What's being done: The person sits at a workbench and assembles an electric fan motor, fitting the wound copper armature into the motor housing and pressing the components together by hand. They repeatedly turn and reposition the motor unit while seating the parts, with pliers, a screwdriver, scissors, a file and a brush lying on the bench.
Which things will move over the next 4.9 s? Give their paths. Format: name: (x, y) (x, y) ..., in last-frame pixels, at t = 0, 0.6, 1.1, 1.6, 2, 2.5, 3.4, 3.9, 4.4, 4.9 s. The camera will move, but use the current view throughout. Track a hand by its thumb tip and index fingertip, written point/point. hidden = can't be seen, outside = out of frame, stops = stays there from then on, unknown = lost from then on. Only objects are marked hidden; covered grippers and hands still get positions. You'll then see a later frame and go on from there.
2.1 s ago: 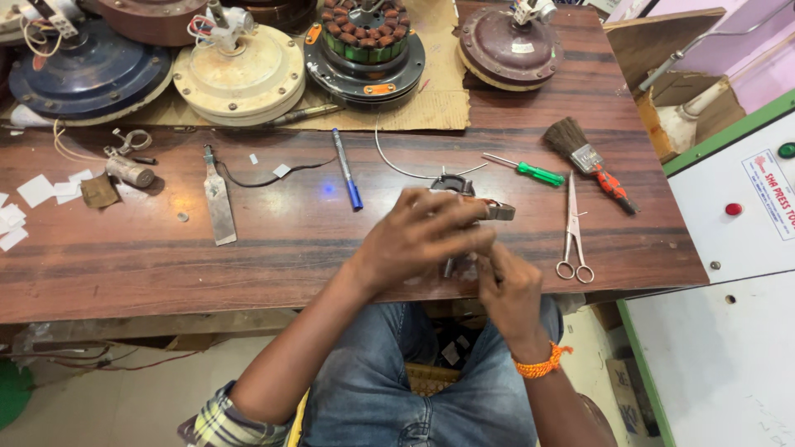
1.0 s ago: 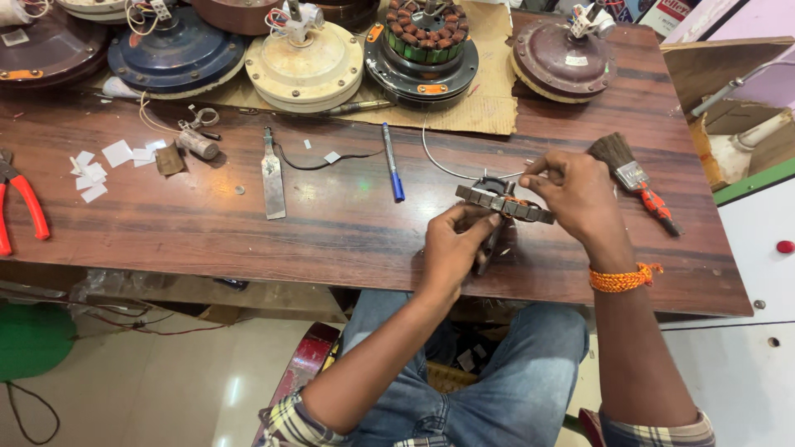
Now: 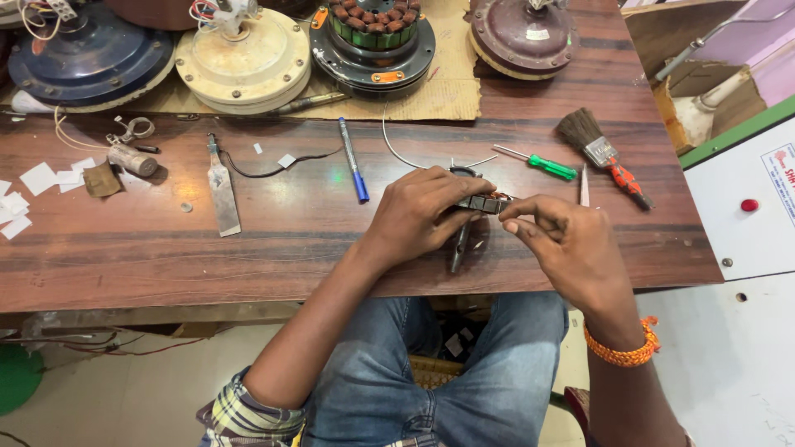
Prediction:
left hand: (474, 218)/(487, 184) (470, 235)/(497, 201) (464, 240)/(471, 223) (469, 222)/(468, 216) (473, 212)/(469, 209) (477, 220)/(492, 188) (458, 214)/(484, 174) (452, 239)/(472, 227) (465, 244)/(470, 227) (461, 219)/(459, 217)
right hand: (511, 224)/(510, 215) (500, 242)/(494, 234) (506, 270)/(508, 258) (481, 176)/(487, 170) (500, 166)/(506, 161) (530, 205)/(527, 200) (490, 236)/(490, 233) (477, 246)/(479, 237) (515, 262)/(518, 255) (476, 178)/(481, 170)

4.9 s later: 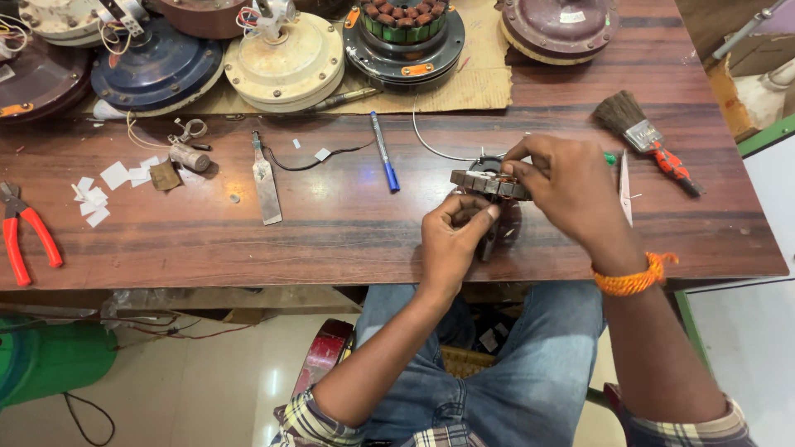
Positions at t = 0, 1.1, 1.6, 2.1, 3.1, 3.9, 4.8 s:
grey motor armature with copper windings and shaft: (493, 186) (505, 192) (510, 189) (504, 187) (502, 190) (504, 193) (515, 190)
left hand: (493, 208)/(491, 206) (503, 206)/(515, 177) (499, 233)/(529, 210) (496, 231)/(502, 216) (496, 204)/(494, 204) (499, 206)/(513, 177) unknown
right hand: (507, 166)/(512, 158) (540, 202)/(543, 200) (517, 231)/(519, 230) (551, 258)/(556, 250) (524, 166)/(528, 163) (536, 205)/(538, 203) (536, 222)/(534, 216)

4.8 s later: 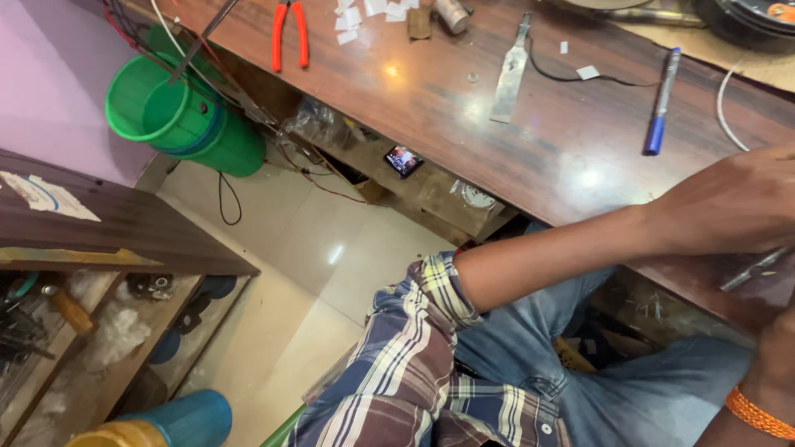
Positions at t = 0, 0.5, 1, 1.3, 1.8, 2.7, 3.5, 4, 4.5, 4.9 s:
grey motor armature with copper windings and shaft: outside outside outside outside outside outside (785, 212) (788, 215) outside outside
right hand: (775, 279)/(776, 272) outside outside outside outside (743, 279)/(752, 273) outside outside outside (788, 270)/outside

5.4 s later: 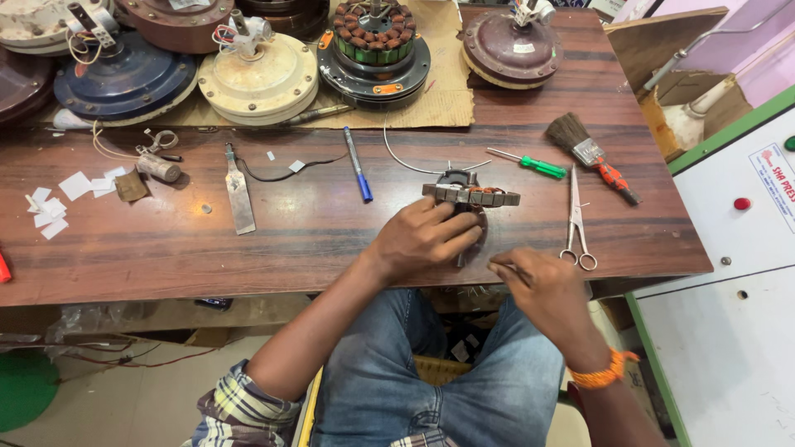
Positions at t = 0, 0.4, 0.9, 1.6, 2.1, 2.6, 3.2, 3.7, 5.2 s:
left hand: (461, 246)/(474, 226) (465, 224)/(462, 218) (475, 224)/(472, 206) (467, 224)/(481, 179) (470, 224)/(488, 187) (473, 218)/(482, 182) (465, 222)/(479, 159) (481, 230)/(501, 171) (483, 194)/(460, 175)
right hand: (494, 265)/(499, 260) (478, 185)/(487, 179) (504, 174)/(509, 171) (503, 213)/(507, 215) (477, 241)/(481, 237) (489, 248)/(486, 242) (510, 227)/(495, 218) (525, 237)/(506, 227) (479, 251)/(479, 246)

